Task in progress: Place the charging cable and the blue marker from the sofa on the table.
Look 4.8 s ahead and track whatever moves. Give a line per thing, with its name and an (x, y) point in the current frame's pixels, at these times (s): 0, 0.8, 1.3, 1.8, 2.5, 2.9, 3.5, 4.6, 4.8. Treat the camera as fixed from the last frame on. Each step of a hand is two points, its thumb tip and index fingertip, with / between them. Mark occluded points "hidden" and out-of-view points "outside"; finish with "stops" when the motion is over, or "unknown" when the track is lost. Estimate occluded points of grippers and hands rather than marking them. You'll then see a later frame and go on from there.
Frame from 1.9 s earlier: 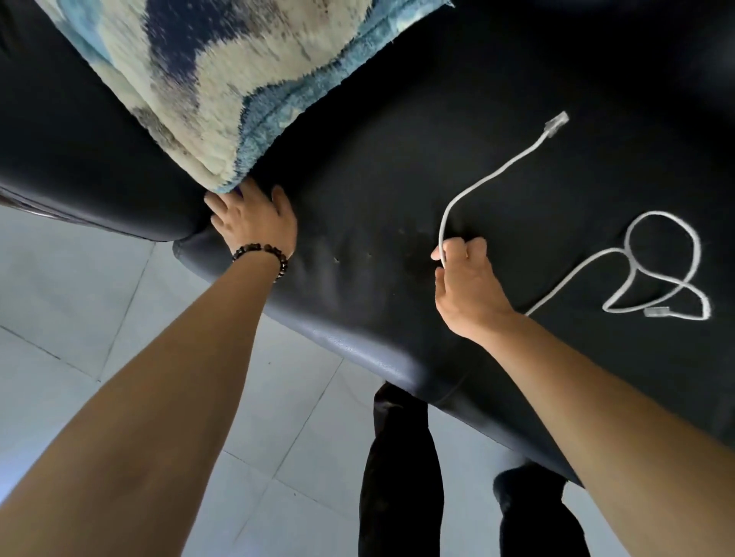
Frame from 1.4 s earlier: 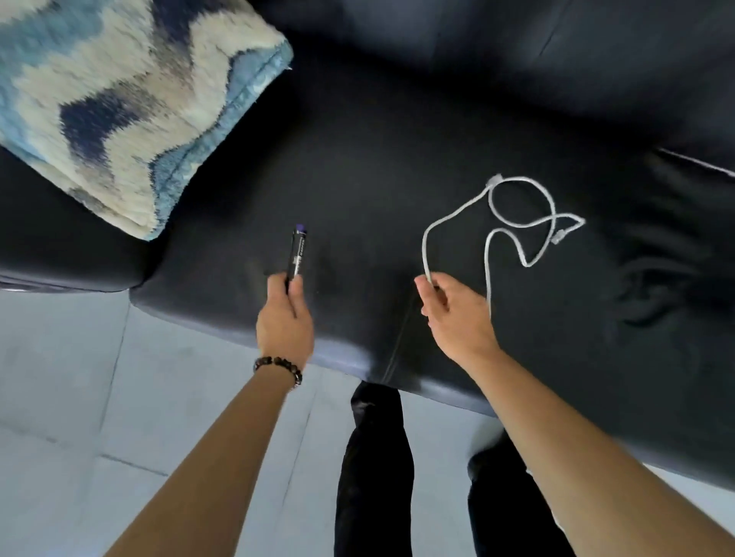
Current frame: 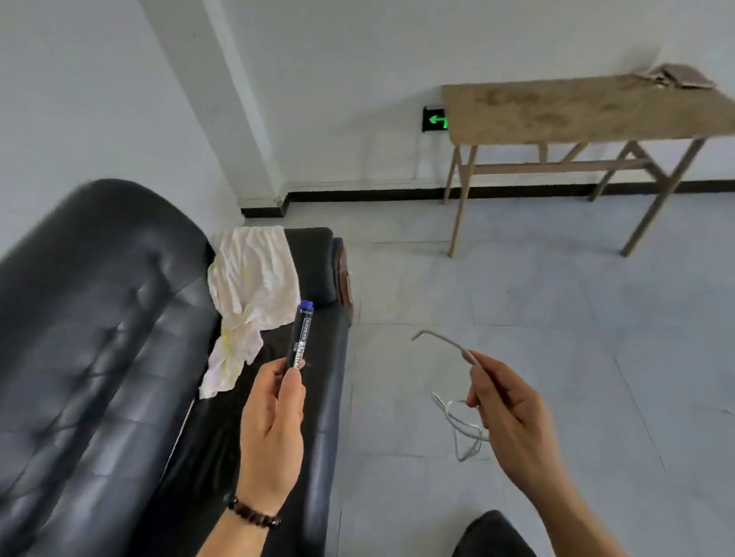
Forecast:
white charging cable: (459, 423) (678, 238) outside outside (707, 33) (669, 93) (679, 98) (678, 102) (686, 99)
blue marker: (300, 338) (570, 181) (680, 72) (713, 7) (680, 16) (670, 50) (659, 81) (675, 88) (675, 88)
left hand: (293, 366)/(308, 370) (590, 178)/(585, 190) (692, 63)/(686, 76) outside/(723, 12) (693, 8)/(695, 9) (681, 45)/(682, 40) (674, 75)/(663, 74) (670, 86)/(644, 91) (687, 77)/(669, 86)
right hand: (475, 371)/(459, 356) (697, 210)/(688, 203) outside outside (728, 10)/(722, 7) (707, 74)/(698, 81) (707, 87)/(701, 89) (708, 87)/(704, 90) (710, 90)/(708, 90)

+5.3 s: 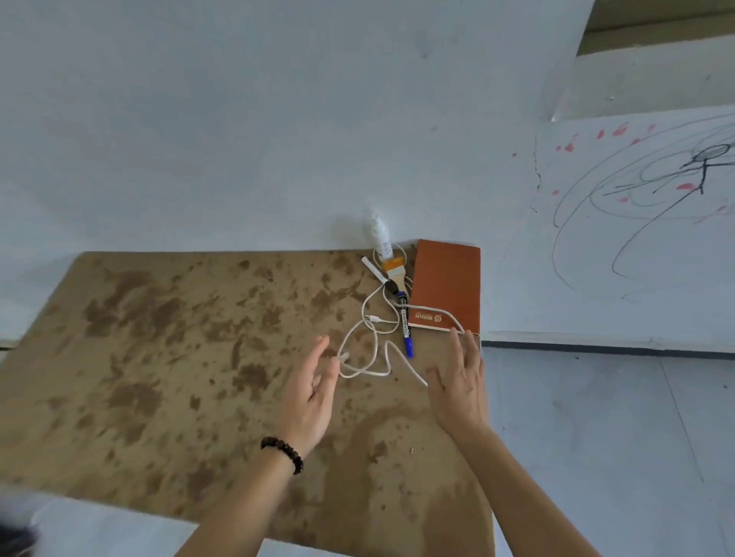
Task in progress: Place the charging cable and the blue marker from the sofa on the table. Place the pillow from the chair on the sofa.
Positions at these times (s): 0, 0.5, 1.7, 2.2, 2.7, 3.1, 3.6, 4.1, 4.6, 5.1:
left hand: (336, 360)/(329, 336) outside unknown
right hand: (435, 364)/(453, 328) outside unknown

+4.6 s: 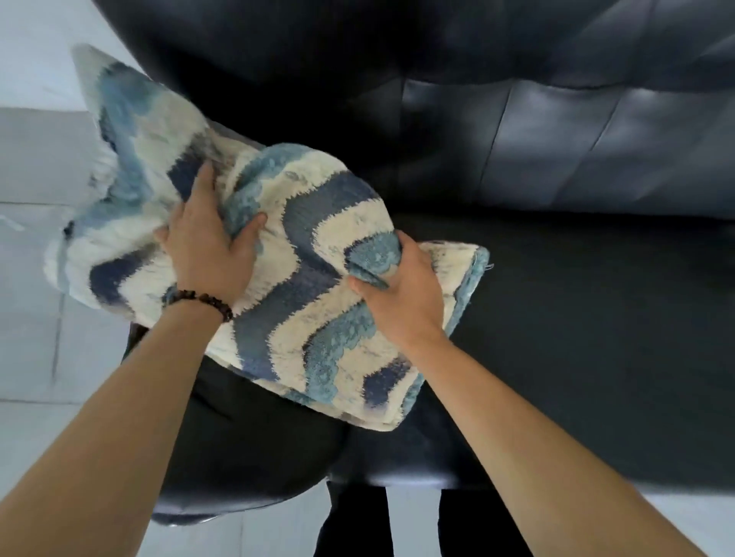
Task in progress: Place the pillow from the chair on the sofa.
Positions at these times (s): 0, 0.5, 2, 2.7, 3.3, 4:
zigzag patterned pillow: (287, 258) (593, 199) (529, 173) (520, 192) stops
left hand: (261, 212)/(204, 164) (541, 232)/(526, 203) (431, 212)/(361, 212) unknown
right hand: (348, 276)/(389, 227) (677, 253)/outside (555, 245)/(626, 241) unknown

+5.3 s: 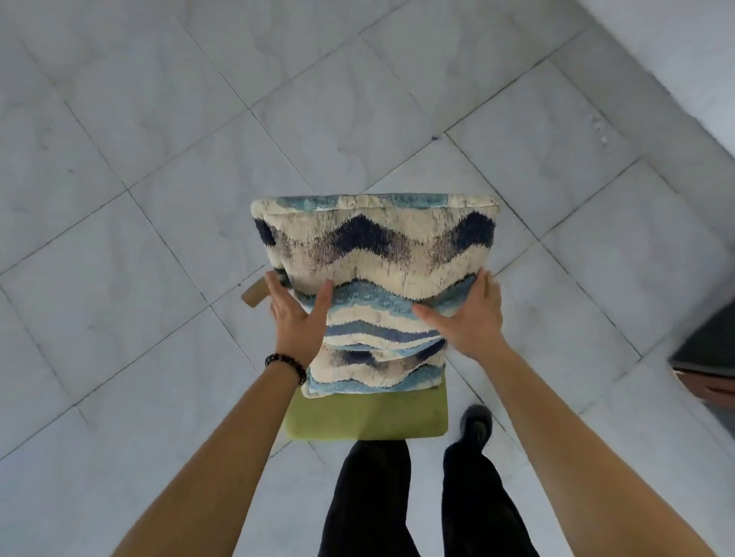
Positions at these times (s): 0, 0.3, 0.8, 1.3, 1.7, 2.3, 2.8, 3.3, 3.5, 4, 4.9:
zigzag patterned pillow: (373, 296) (384, 298) (599, 457) outside outside outside outside outside outside outside outside
left hand: (332, 283)/(273, 269) (325, 280)/(310, 280) outside/(567, 490) unknown
right hand: (414, 306)/(481, 268) (439, 306)/(478, 296) outside unknown

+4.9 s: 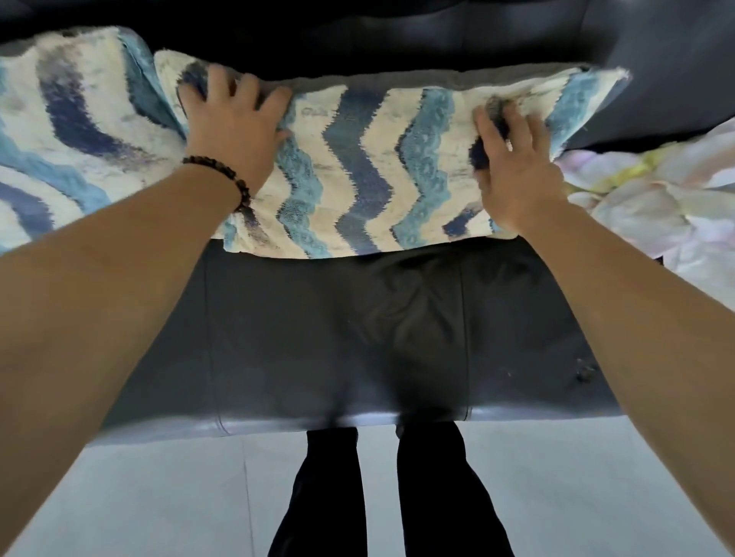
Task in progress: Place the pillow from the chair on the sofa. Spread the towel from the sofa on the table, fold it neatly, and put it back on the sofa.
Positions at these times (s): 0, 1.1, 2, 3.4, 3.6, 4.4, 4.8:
zigzag patterned pillow: (373, 167) (342, 144) (342, 144) (342, 144) (342, 144) hidden hidden
white towel with pastel stripes: (678, 207) (678, 207) (678, 207) outside outside hidden hidden
left hand: (280, 124)/(272, 83) (316, 219)/(316, 198) outside unknown
right hand: (487, 169)/(487, 109) (482, 240)/(477, 219) outside unknown

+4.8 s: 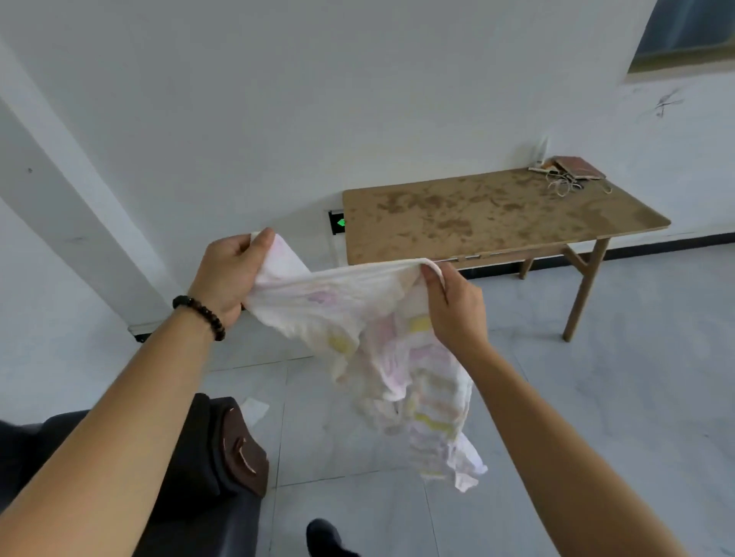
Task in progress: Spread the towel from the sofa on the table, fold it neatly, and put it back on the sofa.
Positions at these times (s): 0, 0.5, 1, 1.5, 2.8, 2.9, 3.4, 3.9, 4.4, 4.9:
white towel with pastel stripes: (385, 339) (419, 262) (444, 215) (500, 207) (447, 196) (438, 200) (449, 203) (458, 197) (460, 48) (421, 107)
left hand: (271, 226)/(271, 255) (392, 204)/(379, 199) (441, 151)/(437, 141) (483, 122)/(487, 127) (403, 119)/(382, 116) (389, 124)/(371, 122) (391, 129)/(390, 140) (415, 120)/(394, 124) outside (341, 70)/(336, 62)
right hand: (429, 266)/(429, 288) (436, 116)/(449, 145) (481, 94)/(495, 122) (515, 147)/(526, 142) (538, 152)/(548, 142) (547, 144)/(552, 145) (529, 116)/(523, 115) (507, 131)/(533, 123) outside (512, 56)/(524, 51)

